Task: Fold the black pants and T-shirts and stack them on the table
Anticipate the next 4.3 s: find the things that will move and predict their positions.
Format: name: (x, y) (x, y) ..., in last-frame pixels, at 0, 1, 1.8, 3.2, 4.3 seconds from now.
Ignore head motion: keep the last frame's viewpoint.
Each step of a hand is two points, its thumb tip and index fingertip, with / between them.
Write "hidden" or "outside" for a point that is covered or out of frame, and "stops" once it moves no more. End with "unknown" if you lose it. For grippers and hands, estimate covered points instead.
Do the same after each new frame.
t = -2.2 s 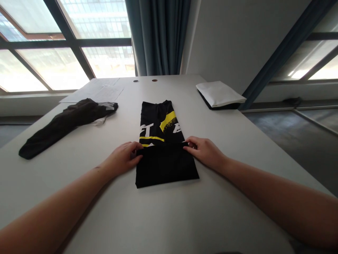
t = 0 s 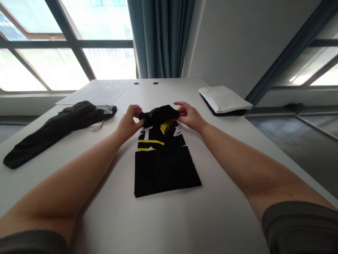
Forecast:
left hand: (142, 121)/(143, 112) (156, 131)/(156, 122) (143, 121)/(143, 119) (151, 138)/(153, 137) (154, 135)/(158, 127)
right hand: (176, 119)/(172, 110) (170, 126)/(173, 116) (172, 115)/(171, 115) (166, 133)/(158, 126) (166, 130)/(160, 122)

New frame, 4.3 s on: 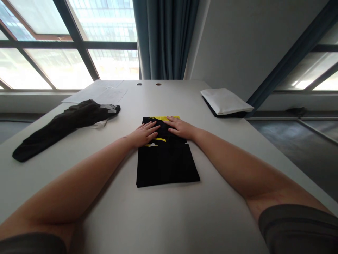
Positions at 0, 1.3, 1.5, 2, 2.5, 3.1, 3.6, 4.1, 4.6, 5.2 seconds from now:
black T-shirt with yellow and white print: (165, 148) (174, 185) (178, 185) (173, 177) (173, 179) (174, 179) (175, 180) (169, 179) (219, 155) (228, 71)
left hand: (156, 134)/(160, 127) (143, 199)/(152, 197) (146, 171)/(148, 171) (148, 155)/(149, 153) (170, 187)/(168, 162) (157, 175)/(157, 155) (178, 151)/(171, 155) (170, 147)/(164, 153) (168, 149)/(165, 153) (168, 152)/(163, 155)
right hand: (169, 130)/(162, 123) (219, 209)/(222, 214) (210, 181)/(221, 184) (193, 156)/(194, 155) (174, 178)/(170, 155) (187, 160)/(183, 155) (191, 153)/(188, 144) (184, 167)/(173, 158) (235, 137)/(214, 134) (238, 78)/(243, 67)

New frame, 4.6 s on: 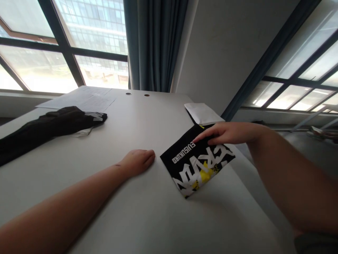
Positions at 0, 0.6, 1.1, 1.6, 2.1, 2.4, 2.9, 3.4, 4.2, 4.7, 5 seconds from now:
black T-shirt with yellow and white print: (196, 161) (204, 90) (203, 114) stops
black Nike T-shirt: (50, 128) (50, 128) (50, 128) (50, 128) (45, 130) (44, 130) (59, 129) (48, 133) (95, 137) (117, 144) (124, 147)
left hand: (154, 157)/(151, 161) (154, 160)/(149, 163) (155, 159)/(150, 163) (153, 159)/(150, 162) (71, 127)/(51, 118) (69, 128)/(60, 126) (95, 126)/(90, 126) (87, 132)/(79, 131) (130, 131)/(128, 132) (128, 138)/(125, 130) (127, 129)/(128, 131)
right hand: (208, 145)/(193, 143) (211, 96)/(214, 88) (209, 120)/(209, 117) (207, 123)/(205, 122) unknown

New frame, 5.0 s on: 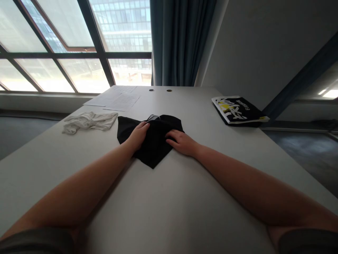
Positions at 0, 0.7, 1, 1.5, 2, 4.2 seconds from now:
black Nike T-shirt: (152, 140) (162, 131) (164, 130) (165, 133) (173, 143) (169, 148)
right hand: (167, 142)/(163, 139) (187, 131)/(186, 124) (195, 126)/(197, 114) (194, 129)/(189, 121) (202, 120)/(203, 118) (210, 113)/(219, 119)

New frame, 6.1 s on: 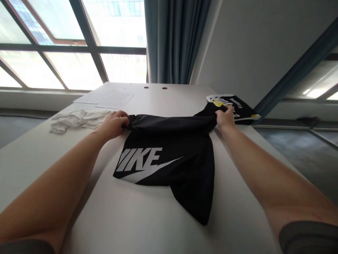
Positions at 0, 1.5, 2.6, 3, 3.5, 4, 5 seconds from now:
black Nike T-shirt: (172, 155) (160, 180) (161, 175) (160, 172) (158, 169) (159, 170) (163, 171)
left hand: (124, 129)/(126, 128) (142, 131)/(140, 123) (140, 129)/(137, 125) (141, 133)/(134, 125) (135, 127)/(129, 122) (138, 128)/(135, 120) (117, 124)/(108, 122)
right hand: (212, 111)/(215, 104) (186, 126)/(186, 125) (179, 132)/(179, 124) (181, 128)/(184, 122) (201, 128)/(204, 122) (195, 129)/(194, 120) (213, 132)/(212, 125)

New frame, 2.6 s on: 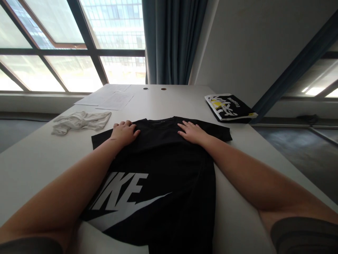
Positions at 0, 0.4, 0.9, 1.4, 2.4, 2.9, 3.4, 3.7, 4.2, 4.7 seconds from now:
left hand: (140, 130)/(137, 126) (140, 133)/(133, 126) (135, 128)/(129, 123) (138, 129)/(135, 121) (117, 125)/(109, 124) (111, 120)/(106, 116) unknown
right hand: (178, 132)/(178, 124) (180, 129)/(183, 122) (200, 128)/(203, 122) (194, 129)/(193, 121) (211, 132)/(211, 125) (208, 132)/(209, 125) (208, 132)/(208, 125) (207, 132)/(208, 125) (206, 132)/(207, 125) (211, 130)/(213, 124)

